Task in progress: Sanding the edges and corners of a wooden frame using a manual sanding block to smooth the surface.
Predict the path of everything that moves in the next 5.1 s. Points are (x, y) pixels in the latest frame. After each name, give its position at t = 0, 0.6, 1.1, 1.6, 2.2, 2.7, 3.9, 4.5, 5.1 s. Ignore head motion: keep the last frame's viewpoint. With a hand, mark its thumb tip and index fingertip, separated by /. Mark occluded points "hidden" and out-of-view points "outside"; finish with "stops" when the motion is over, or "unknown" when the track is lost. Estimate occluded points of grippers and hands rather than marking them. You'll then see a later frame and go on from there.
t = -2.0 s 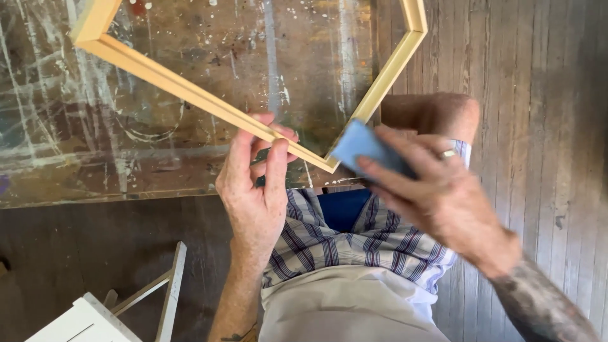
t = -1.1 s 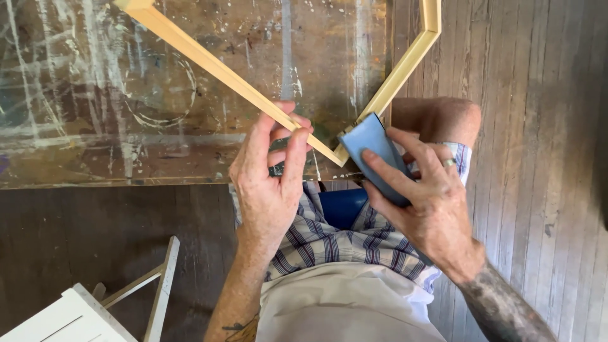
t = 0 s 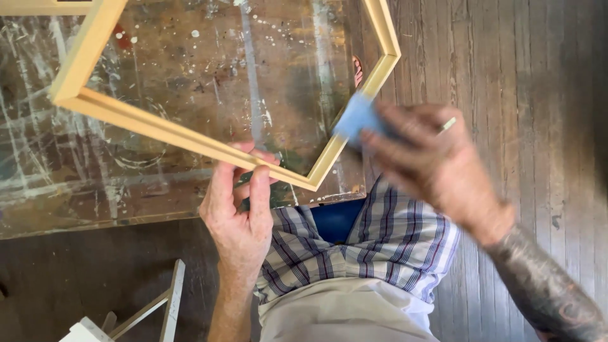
light wooden rectangular frame: (237, 62) (239, 61) (236, 58) (235, 57) (236, 50) (236, 44) (212, 37) (307, 106) (286, 108)
blue sanding block: (378, 128) (392, 108) (355, 147) (417, 111) (407, 93) (398, 90) (454, 185) (478, 227) (402, 217)
left hand: (260, 170)/(252, 147) (262, 171)/(253, 148) (263, 171)/(254, 151) (263, 174)/(254, 151) (261, 177)/(252, 154) (259, 175)/(251, 153) (226, 170)/(223, 144) (221, 149)/(231, 143) (239, 160)/(272, 144)
right hand: (387, 152)/(389, 122) (385, 143)/(376, 105) (371, 174)/(352, 140) (423, 148)/(411, 110) (404, 128)/(395, 92) (402, 132)/(387, 93) (450, 223)/(447, 186) (507, 201)/(472, 177) (409, 201)/(399, 176)

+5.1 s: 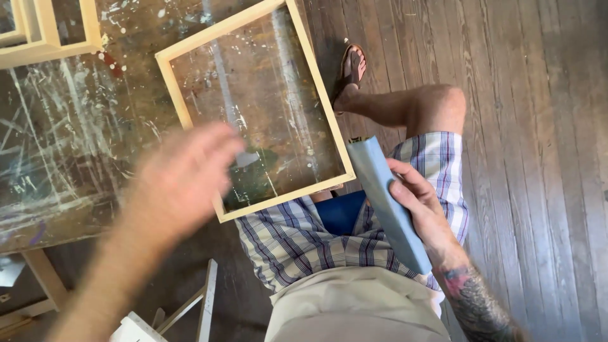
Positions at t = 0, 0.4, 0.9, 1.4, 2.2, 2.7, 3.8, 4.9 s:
light wooden rectangular frame: (257, 109) (260, 117) (255, 107) (252, 109) (253, 113) (250, 111) (251, 113) (261, 127)
blue sanding block: (389, 204) (403, 193) (392, 193) (355, 168) (352, 163) (374, 145) (332, 71) (324, 43)
left hand: (218, 162)/(246, 145) (330, 205)/(334, 195) (324, 196)/(328, 187) (340, 194)/(330, 166) (338, 191)/(333, 142) (339, 200)/(335, 140) (344, 195)/(329, 134) (345, 200)/(331, 138)
right hand: (394, 187)/(386, 163) (415, 165)/(399, 150) (401, 173)/(384, 148) (354, 165)/(359, 131) (351, 157)/(357, 121) (372, 147)/(383, 108) (328, 62)/(332, 25) (323, 39)/outside

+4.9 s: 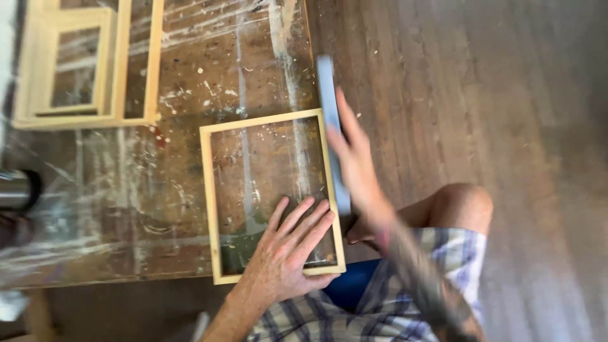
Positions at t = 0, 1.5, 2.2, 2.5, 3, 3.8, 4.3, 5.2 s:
blue sanding block: (333, 136) (338, 114) (339, 144) (345, 178) (350, 223) (335, 113) (336, 110) (345, 211)
right hand: (331, 135)/(342, 99) (334, 115)/(345, 83) (334, 143)/(347, 110) (340, 172)/(354, 138) (344, 211)/(358, 175) (336, 119)/(341, 89) (336, 122)/(341, 89) (345, 216)/(349, 181)

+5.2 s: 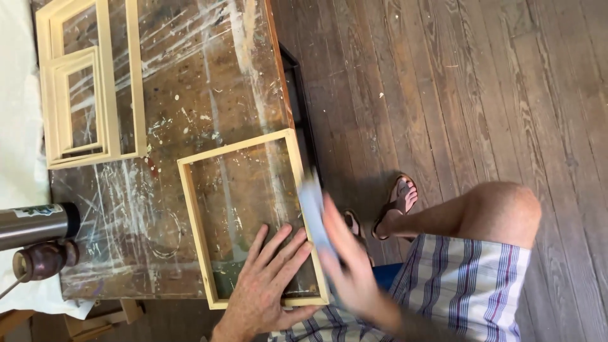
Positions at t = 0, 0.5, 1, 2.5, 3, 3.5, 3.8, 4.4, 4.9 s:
light wooden rectangular frame: (253, 222) (252, 223) (250, 224) (245, 216) (241, 217) (248, 208) stops
blue sanding block: (321, 237) (325, 257) (326, 270) (307, 189) (310, 176) (314, 165) (328, 303) (329, 292) (327, 273)
left hand: (322, 308)/(310, 246) (323, 308)/(309, 244) (323, 307)/(309, 243) (321, 294)/(302, 239) (320, 292)/(301, 240) (329, 295)/(305, 235) (332, 295)/(307, 231) (326, 297)/(304, 236) (328, 299)/(306, 236)
right hand: (322, 243)/(326, 203) (326, 270)/(331, 230) (327, 285)/(333, 242) (299, 179)/(300, 147) unknown

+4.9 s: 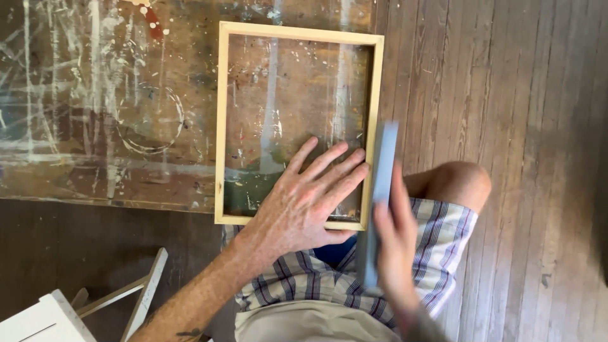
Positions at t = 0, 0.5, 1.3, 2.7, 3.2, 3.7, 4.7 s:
light wooden rectangular frame: (296, 126) (295, 133) (297, 120) (304, 121) (296, 131) (382, 135) outside
blue sanding block: (378, 205) (383, 148) (396, 277) (390, 210) (394, 219) (407, 229) (532, 277)
left hand: (359, 234)/(364, 166) (352, 230)/(366, 166) (353, 241)/(362, 166) (355, 231)/(371, 170) (344, 231)/(354, 210) (325, 255)/(325, 221) (476, 268)/(502, 192)
right hand: (380, 194)/(400, 155) (385, 140)/(401, 101) (397, 286)/(410, 255) (403, 207)/(403, 176) (411, 213)/(410, 182) (425, 224)/(427, 192) (530, 304)/(507, 283)

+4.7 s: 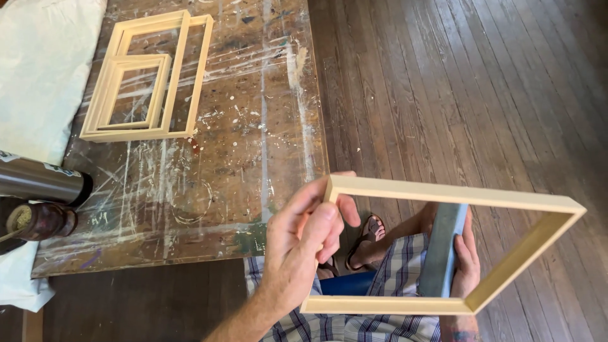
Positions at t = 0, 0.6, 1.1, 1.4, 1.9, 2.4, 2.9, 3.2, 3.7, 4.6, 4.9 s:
light wooden rectangular frame: (423, 249) (285, 169) (293, 187) (289, 182) (287, 182) (291, 180) (289, 185) stops
blue sanding block: (443, 247) (416, 235) (376, 231) (365, 224) (353, 230) (351, 222) (342, 169) (347, 174) (348, 169) (342, 148) (352, 227)
left hand: (331, 210)/(349, 178) (350, 301)/(349, 279) (335, 256)/(348, 243) (331, 252)/(340, 238) (324, 252)/(337, 237) (339, 252)/(341, 219) stops
right hand: (446, 267)/(430, 257) (428, 229)/(431, 207) (387, 225)/(385, 202) (376, 219)/(371, 198) (360, 228)/(361, 205) (357, 220)/(357, 199) (346, 163)/(349, 145) (351, 166)/(352, 146) (354, 164)/(353, 144) (346, 141)/(347, 123) (354, 215)/(356, 192)

